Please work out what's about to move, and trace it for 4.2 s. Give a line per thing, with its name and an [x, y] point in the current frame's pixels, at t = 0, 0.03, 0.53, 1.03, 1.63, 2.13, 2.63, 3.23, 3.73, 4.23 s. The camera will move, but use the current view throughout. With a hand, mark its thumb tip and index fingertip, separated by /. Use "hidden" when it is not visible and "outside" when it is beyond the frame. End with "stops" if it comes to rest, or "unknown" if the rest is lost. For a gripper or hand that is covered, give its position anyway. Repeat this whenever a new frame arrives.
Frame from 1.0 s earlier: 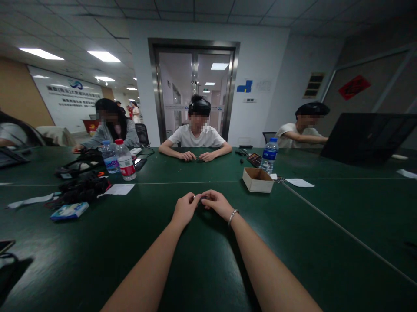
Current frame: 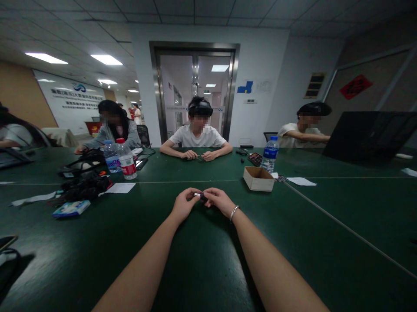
right hand: [203, 195]/[203, 194] [203, 194]/[203, 194] [203, 194]/[203, 194] [203, 194]/[203, 195] [203, 194]/[203, 195] [202, 194]/[203, 195] [201, 194]/[203, 195] [201, 195]/[202, 196] [201, 197]/[202, 195] [200, 204]/[201, 198]

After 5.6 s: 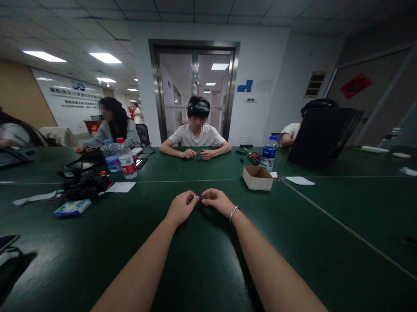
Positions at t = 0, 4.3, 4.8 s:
small black gadget with silver metal part: [201, 198] [195, 208] [197, 202]
left hand: [198, 197]/[198, 200] [199, 211]/[201, 206] [200, 202]/[201, 201]

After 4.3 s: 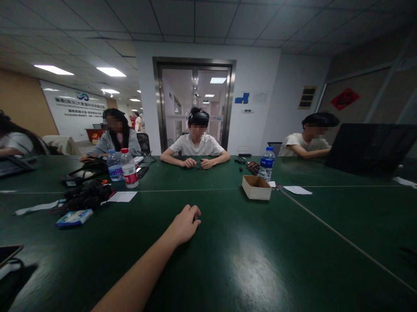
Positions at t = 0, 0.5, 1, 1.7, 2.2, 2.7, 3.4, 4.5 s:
small black gadget with silver metal part: [196, 218] [198, 212] [198, 207] stops
left hand: [200, 221]/[202, 216] [201, 212]/[202, 211] [202, 206]/[198, 203] [201, 203]/[200, 205] [200, 201]/[199, 209] [201, 205]/[199, 205] [199, 202]/[198, 202] [198, 202]/[200, 202]

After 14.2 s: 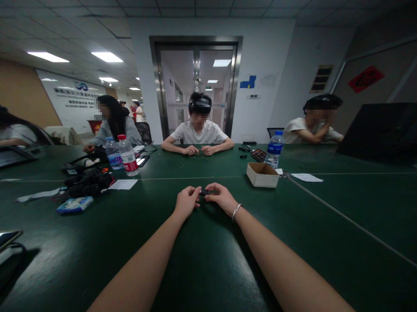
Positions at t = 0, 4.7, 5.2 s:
small black gadget with silver metal part: [205, 192] [222, 201] [211, 194]
right hand: [205, 198]/[207, 190] [219, 208]/[218, 200] [209, 201]/[208, 196]

